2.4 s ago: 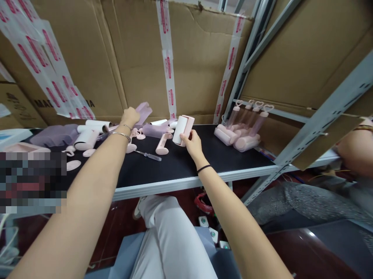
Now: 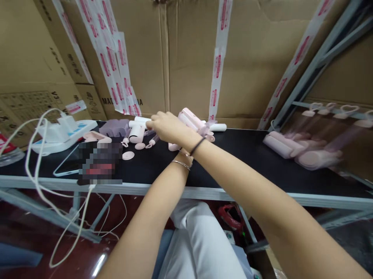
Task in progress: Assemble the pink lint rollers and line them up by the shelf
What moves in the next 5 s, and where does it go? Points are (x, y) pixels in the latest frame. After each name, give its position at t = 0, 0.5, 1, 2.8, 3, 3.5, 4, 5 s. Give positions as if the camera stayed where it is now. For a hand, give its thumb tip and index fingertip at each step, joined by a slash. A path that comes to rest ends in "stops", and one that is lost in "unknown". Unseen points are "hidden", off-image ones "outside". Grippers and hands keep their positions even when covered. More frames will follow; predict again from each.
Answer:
pink lint roller head: hidden hidden hidden (261, 143) (260, 141) (254, 137) (264, 138) (264, 138)
translucent purple roller cover: hidden hidden hidden (258, 144) (257, 143) (251, 138) (260, 139) (260, 139)
purple handle with heart loop: (153, 141) (151, 116) (247, 122) (278, 121) (281, 121) (278, 112) (276, 114) (276, 114)
pink roller bracket: (215, 147) (215, 147) (215, 147) (215, 147) (215, 147) (206, 148) (198, 148) (232, 134)
pink roller bracket: (173, 146) (173, 146) (173, 146) (173, 146) (173, 146) (173, 146) (170, 138) (172, 139)
right hand: (157, 128)/(152, 131) (153, 119)/(153, 122) (271, 113)/(263, 123) (262, 137)/(273, 132) (265, 140)/(283, 126) (254, 129)/(264, 115) (205, 146)/(197, 143) (223, 133)/(226, 135)

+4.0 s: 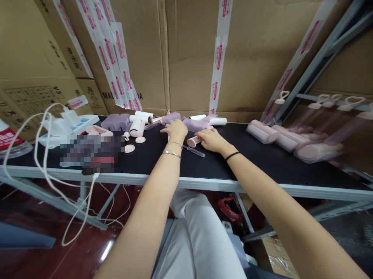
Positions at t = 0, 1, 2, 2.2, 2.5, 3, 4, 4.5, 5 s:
pink roller bracket: (195, 141) (227, 127) (265, 143) stops
white adhesive roll: (218, 122) (218, 122) (214, 121) (213, 122) (215, 124) (201, 125) (193, 117) (199, 120) (197, 116)
round pink end cap: hidden hidden (212, 128) (212, 128) (212, 128) (211, 129) (209, 130) (211, 113) (206, 110)
left hand: (183, 127)/(177, 124) (189, 129)/(189, 126) (202, 129)/(205, 128) (205, 123)/(203, 125) (192, 117)/(199, 121) (185, 114)/(198, 116) (184, 113)/(188, 114) (188, 115)/(190, 117) unknown
right hand: (203, 140)/(196, 137) (222, 127)/(225, 129) (213, 125)/(215, 118) (215, 125)/(217, 119) (221, 127)/(218, 120) (204, 131)/(199, 121) (208, 133)/(205, 130) (210, 113)/(211, 114) (204, 117)/(205, 109)

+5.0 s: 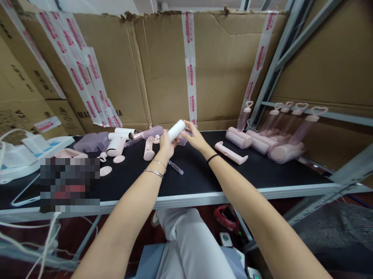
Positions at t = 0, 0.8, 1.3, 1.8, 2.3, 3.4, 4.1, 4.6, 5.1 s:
pink roller bracket: (231, 153) (227, 146) (210, 130) (201, 138) (191, 131) (179, 127) (187, 133) (186, 133) (189, 143)
white adhesive roll: (176, 130) (189, 140) (189, 138) (189, 141) (182, 135) (174, 129) (180, 131) (181, 132) (185, 141)
round pink end cap: (182, 124) (189, 130) (188, 127) (189, 128) hidden hidden hidden hidden hidden
right hand: (182, 131)/(183, 122) (206, 134)/(208, 130) (209, 123)/(204, 125) (198, 127)/(195, 135) (189, 130)/(187, 138) (177, 132)/(180, 136) (186, 129)/(185, 135) (190, 130)/(188, 131) (128, 152)/(128, 153)

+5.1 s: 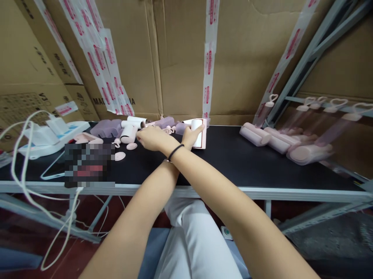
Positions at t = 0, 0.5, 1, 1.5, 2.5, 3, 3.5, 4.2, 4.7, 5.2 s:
pink roller bracket: (204, 134) (205, 134) (203, 133) (198, 143) (212, 139) (211, 138) (217, 140) (211, 121) (228, 117) (218, 117)
white adhesive roll: (197, 133) (199, 133) (196, 133) (193, 134) (204, 136) (202, 136) (209, 137) (204, 123) (219, 117) (209, 118)
purple handle with heart loop: (118, 140) (118, 140) (124, 133) (189, 98) (220, 144) (221, 145) (223, 145) (242, 111) (252, 120) (243, 116)
translucent purple roller cover: (182, 129) (182, 129) (182, 129) (182, 129) (182, 129) (182, 129) (182, 129) (182, 129) (196, 135) (195, 118)
white adhesive roll: (129, 133) (134, 134) (139, 135) stops
left hand: (204, 125)/(197, 127) (205, 125)/(198, 127) (203, 125)/(196, 127) (199, 122)/(200, 125) (216, 125)/(211, 126) (215, 124)/(210, 126) (223, 128)/(216, 128) (198, 114)/(202, 114) (197, 142)/(195, 128) (198, 110)/(196, 112)
right hand: (141, 139)/(140, 140) (119, 139)/(107, 136) (124, 142)/(123, 141) (194, 114)/(191, 104) (222, 148)/(225, 146) (223, 151)/(224, 145) (226, 151)/(225, 146) (212, 118)/(211, 124) (232, 112)/(224, 119) (223, 109)/(213, 115)

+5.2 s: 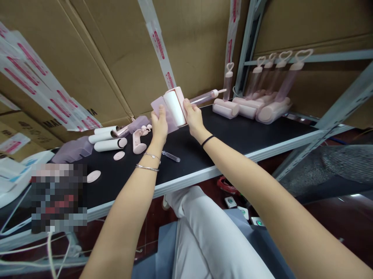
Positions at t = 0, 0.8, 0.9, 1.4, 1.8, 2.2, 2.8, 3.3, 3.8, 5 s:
pink roller bracket: (182, 105) (174, 113) (174, 114) (212, 109) (212, 106) (218, 107) stops
white adhesive roll: (174, 109) (168, 115) (167, 116) (210, 112) (210, 109) (216, 110) stops
purple handle with heart loop: (206, 97) (196, 102) (195, 100) (215, 86) (218, 85) stops
translucent purple roller cover: (161, 113) (162, 116) (162, 117) (209, 113) (209, 111) (213, 111) stops
translucent purple roller cover: (175, 114) (175, 114) (175, 114) (175, 114) (175, 114) (175, 114) (181, 120) (191, 124) (196, 127) (198, 121)
white adhesive roll: (163, 116) (163, 116) (163, 116) (163, 116) (163, 116) (163, 116) (168, 113) (179, 118) stops
round pink end cap: hidden hidden hidden hidden hidden hidden hidden (181, 129) (181, 129) (181, 102)
left hand: (160, 104)/(161, 106) (152, 108)/(167, 106) (151, 108)/(168, 106) (156, 110)/(167, 115) (172, 120)/(172, 123) (169, 131)/(168, 130) (166, 118)/(163, 111) (176, 128)/(173, 116) (176, 130)/(169, 122) (181, 126)/(174, 111)
right hand: (184, 96)/(179, 104) (167, 114)/(169, 113) (166, 117)/(170, 113) (210, 106)/(218, 98) (211, 108)/(220, 100) (188, 110)/(183, 104) (184, 121)/(181, 115) (195, 124)/(193, 118) (181, 119)/(188, 119) (181, 106)/(179, 103)

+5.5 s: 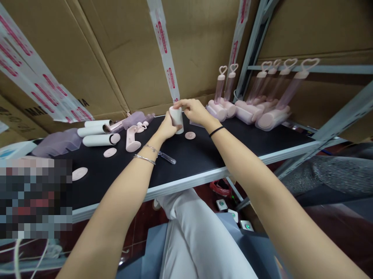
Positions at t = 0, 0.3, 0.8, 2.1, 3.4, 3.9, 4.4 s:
white adhesive roll: (177, 120) (168, 116) (161, 115) (182, 121) (179, 119) (172, 122) (175, 121)
pink roller bracket: (132, 139) (132, 139) (132, 139) (132, 139) hidden (159, 122) (166, 122)
round pink end cap: (175, 109) (160, 107) (148, 115) hidden hidden hidden hidden
round pink end cap: (190, 136) (190, 136) (181, 113) (179, 110) (177, 106) (167, 108) (171, 106)
left hand: (181, 127)/(175, 111) (173, 118)/(162, 110) (163, 110)/(157, 110) (191, 130)/(184, 120) unknown
right hand: (186, 110)/(172, 109) (183, 112)/(179, 104) (181, 114)/(180, 116) (172, 106)/(167, 109) (175, 121)/(170, 103) (163, 122)/(161, 103) (164, 115)/(164, 99)

